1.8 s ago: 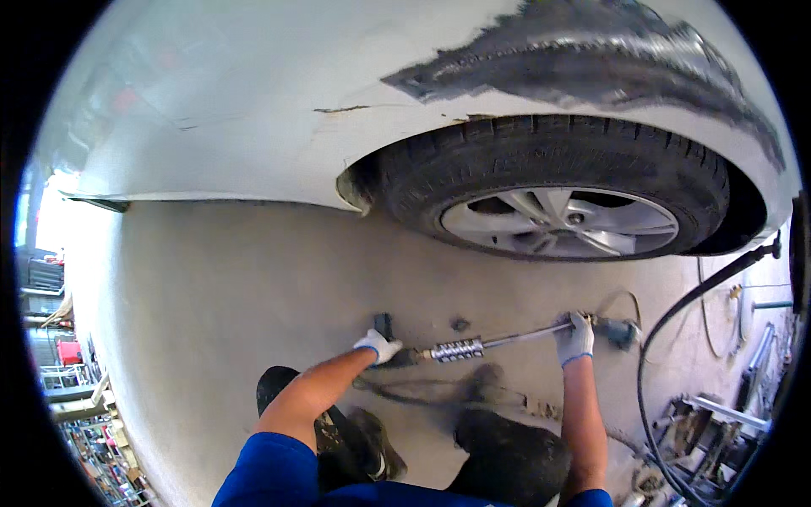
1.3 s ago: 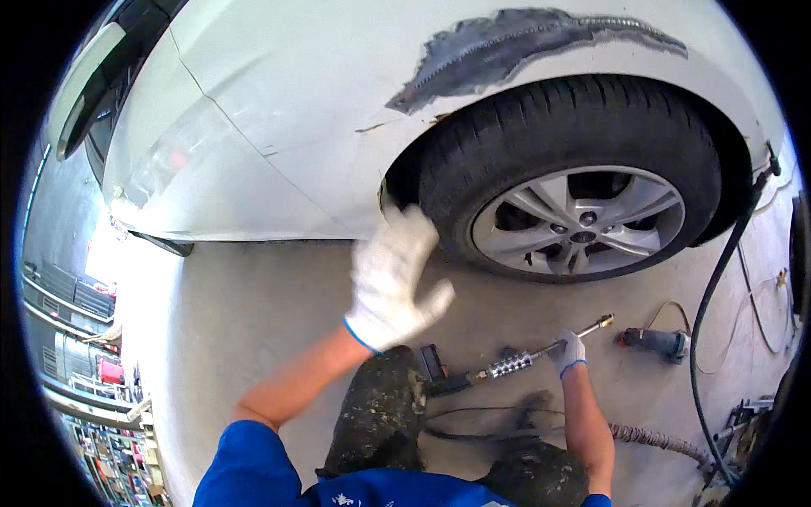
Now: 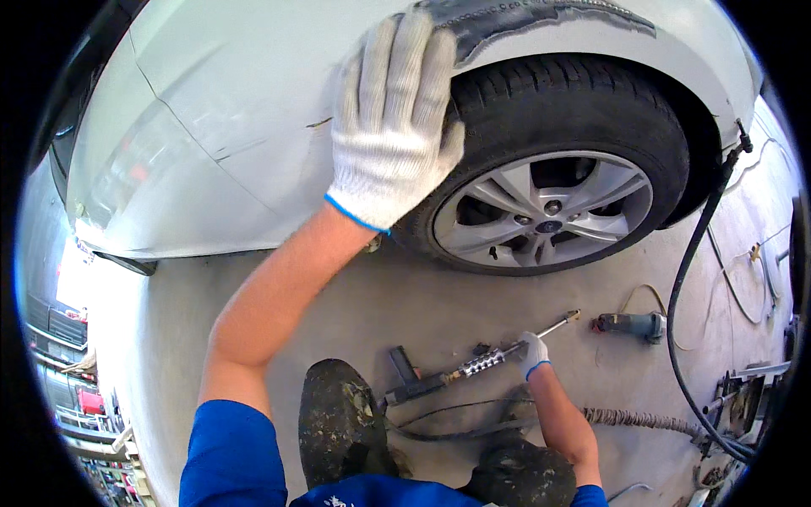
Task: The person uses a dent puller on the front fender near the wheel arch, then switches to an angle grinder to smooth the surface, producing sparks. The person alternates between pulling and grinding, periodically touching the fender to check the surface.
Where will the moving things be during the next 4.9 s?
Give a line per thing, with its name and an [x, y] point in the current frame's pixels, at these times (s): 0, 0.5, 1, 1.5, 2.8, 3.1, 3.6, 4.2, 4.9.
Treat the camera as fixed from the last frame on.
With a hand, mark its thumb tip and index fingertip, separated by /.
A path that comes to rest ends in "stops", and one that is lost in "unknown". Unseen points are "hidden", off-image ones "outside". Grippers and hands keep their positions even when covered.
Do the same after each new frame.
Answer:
teal and gray angle grinder: [632, 326] [632, 326] [632, 326] [632, 326] [632, 326] [619, 310] [652, 336] [610, 381] [115, 419]
left hand: [454, 123]/[449, 36] [407, 133]/[415, 59] [406, 108]/[340, 34] [414, 156]/[378, 96] [394, 215]/[378, 151] [377, 346]/[374, 299] [410, 411]/[423, 381] [492, 419]/[500, 382] [413, 447]/[418, 369]
right hand: [523, 332]/[522, 336] [521, 332]/[520, 334] [525, 335]/[522, 336] [521, 340]/[517, 339] [556, 328]/[556, 332] [601, 302]/[592, 306] [636, 322]/[632, 333] [592, 410]/[608, 390] [395, 355]/[400, 285]

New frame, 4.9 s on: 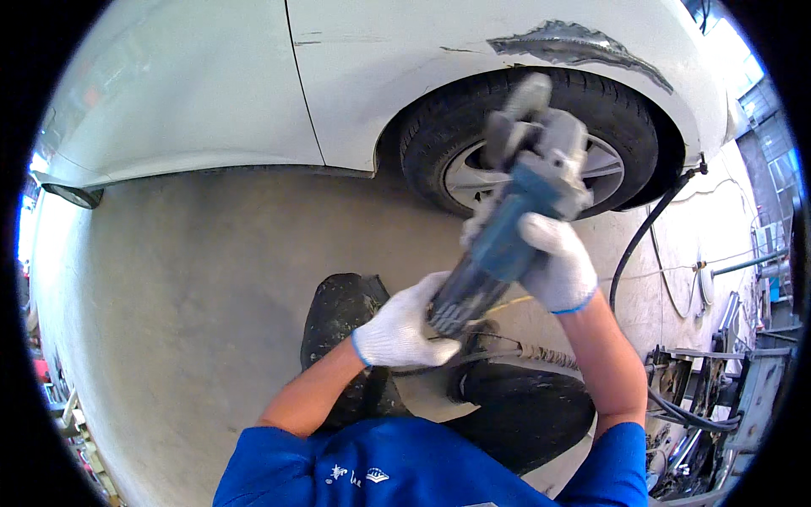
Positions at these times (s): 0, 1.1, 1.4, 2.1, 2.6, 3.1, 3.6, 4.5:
teal and gray angle grinder: [517, 222] [463, 153] [444, 145] [462, 147] [428, 154] [445, 129] [435, 138] [462, 132]
left hand: [456, 348]/[456, 276] [460, 245]/[434, 193] [449, 240]/[425, 191] [455, 232]/[428, 187] [446, 234]/[420, 191] [451, 219]/[434, 182] [445, 221]/[426, 188] [450, 216]/[435, 176]
right hand: [531, 226]/[496, 189] [443, 158]/[464, 147] [435, 154]/[458, 140] [449, 156]/[466, 134] [434, 170]/[450, 142] [476, 138]/[491, 128] [461, 145]/[481, 136] [473, 135]/[491, 126]

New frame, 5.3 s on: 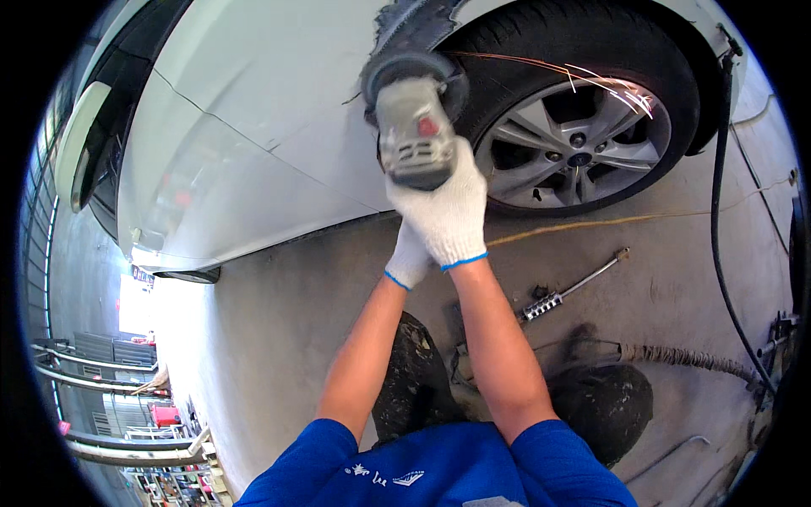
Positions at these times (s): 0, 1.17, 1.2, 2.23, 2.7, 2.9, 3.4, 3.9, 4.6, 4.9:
teal and gray angle grinder: [418, 161] [391, 191] [390, 188] [409, 185] [419, 165] [408, 181] [388, 175] [407, 164] [400, 171] [394, 170]
right hand: [395, 177]/[428, 149] [373, 203]/[406, 172] [371, 203]/[405, 171] [387, 197]/[427, 170] [388, 182]/[432, 157] [383, 195]/[422, 171] [367, 194]/[404, 167] [380, 184]/[414, 156] [368, 193]/[420, 166] [369, 190]/[420, 166]

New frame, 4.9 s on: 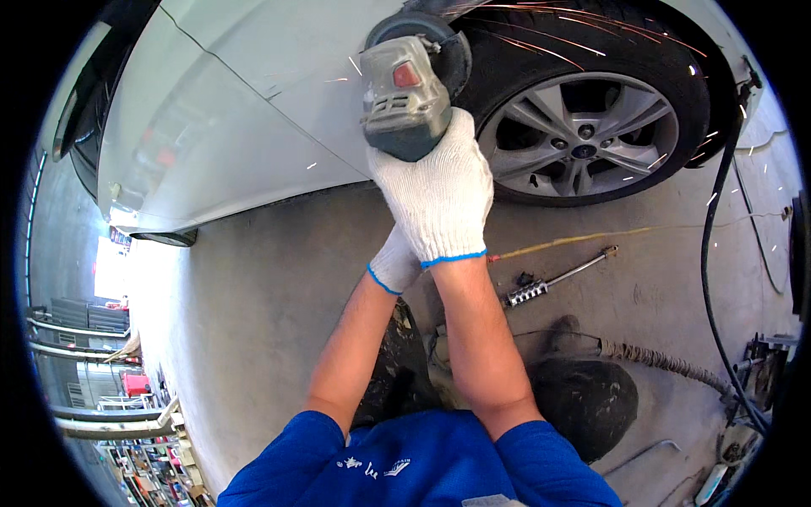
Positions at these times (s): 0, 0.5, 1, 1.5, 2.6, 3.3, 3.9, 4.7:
teal and gray angle grinder: [405, 125] [430, 137] [399, 151] [423, 143] [392, 147] [373, 144] [381, 139] [368, 149]
right hand: [376, 143]/[433, 126] [390, 154]/[427, 129] [375, 165]/[410, 141] [386, 156]/[420, 132] [370, 168]/[408, 149] [355, 161]/[397, 141] [362, 160]/[406, 137] [359, 173]/[399, 149]

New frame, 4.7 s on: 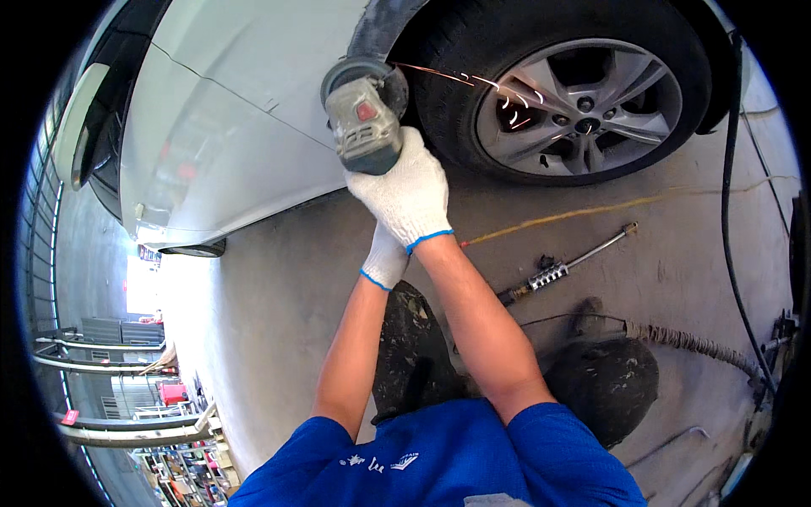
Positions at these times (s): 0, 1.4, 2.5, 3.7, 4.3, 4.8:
teal and gray angle grinder: [367, 147] [416, 137] [431, 71] [528, 29] [503, 49] [547, 21]
left hand: [394, 189]/[414, 181] [458, 206]/[448, 190] [469, 160]/[452, 131] [537, 144]/[512, 104] [534, 153]/[504, 106] [545, 130]/[519, 93]
right hand: [356, 170]/[394, 144] [382, 160]/[416, 134] [391, 85]/[431, 62] [471, 28]/[498, 12] [461, 55]/[497, 27] [498, 18]/outside

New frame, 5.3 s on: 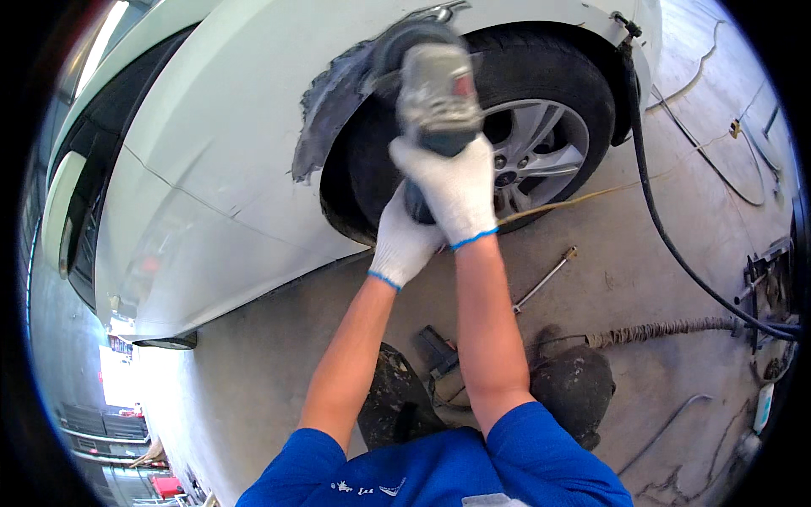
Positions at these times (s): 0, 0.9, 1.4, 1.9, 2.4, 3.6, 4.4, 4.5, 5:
teal and gray angle grinder: [440, 129] [441, 116] [426, 125] [377, 163] [384, 154] [373, 172] [350, 201] [358, 194] [393, 153]
left hand: [458, 214]/[430, 178] [456, 214]/[433, 189] [446, 215]/[422, 192] [422, 227]/[403, 203] [414, 225]/[403, 208] [402, 238]/[385, 212] [392, 245]/[375, 218] [395, 245]/[379, 218] [414, 228]/[394, 201]
right hand: [393, 148]/[419, 121] [400, 133]/[420, 114] [388, 145]/[408, 122] [354, 183]/[383, 156] [355, 175]/[384, 149] [342, 193]/[370, 164] [330, 220]/[354, 188] [334, 211]/[362, 180] [358, 171]/[389, 146]

